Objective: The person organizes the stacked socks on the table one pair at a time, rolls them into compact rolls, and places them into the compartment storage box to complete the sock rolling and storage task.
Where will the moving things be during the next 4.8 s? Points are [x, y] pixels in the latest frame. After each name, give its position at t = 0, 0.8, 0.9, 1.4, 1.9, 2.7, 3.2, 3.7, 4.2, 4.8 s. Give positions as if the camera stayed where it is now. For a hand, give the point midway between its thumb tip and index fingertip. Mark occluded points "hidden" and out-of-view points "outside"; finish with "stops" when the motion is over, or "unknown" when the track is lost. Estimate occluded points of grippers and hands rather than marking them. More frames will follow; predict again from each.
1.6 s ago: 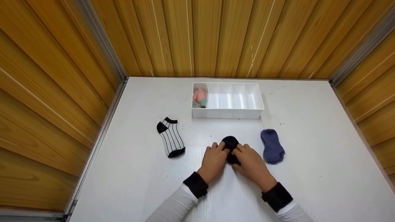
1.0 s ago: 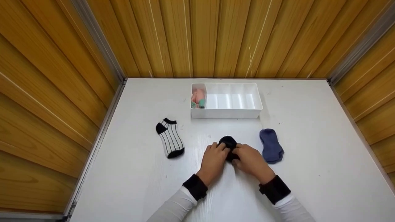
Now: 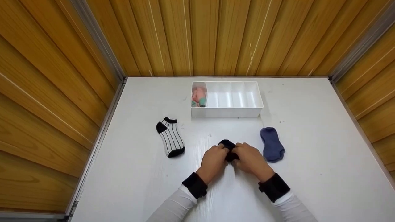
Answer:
black sock pair with white lettering: [230, 150] [229, 151] [229, 151] [229, 150] [228, 151] [227, 153] [226, 152] [226, 151] [225, 151] [228, 136]
left hand: [230, 161] [229, 157] [229, 158] [228, 154] [229, 156] [230, 156] [211, 124] [203, 111] stops
right hand: [238, 161] [236, 159] [236, 158] [235, 156] [235, 155] [233, 158] [233, 155] [230, 152] [230, 153] [231, 138]

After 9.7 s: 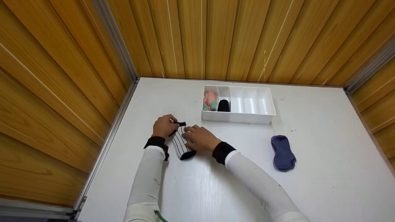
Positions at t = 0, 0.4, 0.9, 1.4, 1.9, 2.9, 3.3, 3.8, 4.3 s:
white sock pair with black stripes: [181, 142] [201, 149] [234, 175] [239, 182] [240, 180] [230, 167] [235, 166] [231, 164] [235, 161]
left hand: [181, 125] [197, 133] [227, 156] [235, 160] [238, 168] [225, 175] [235, 176] [239, 184] [231, 171]
right hand: [187, 143] [208, 148] [237, 171] [243, 177] [244, 164] [255, 170] [254, 163] [250, 167] [245, 180]

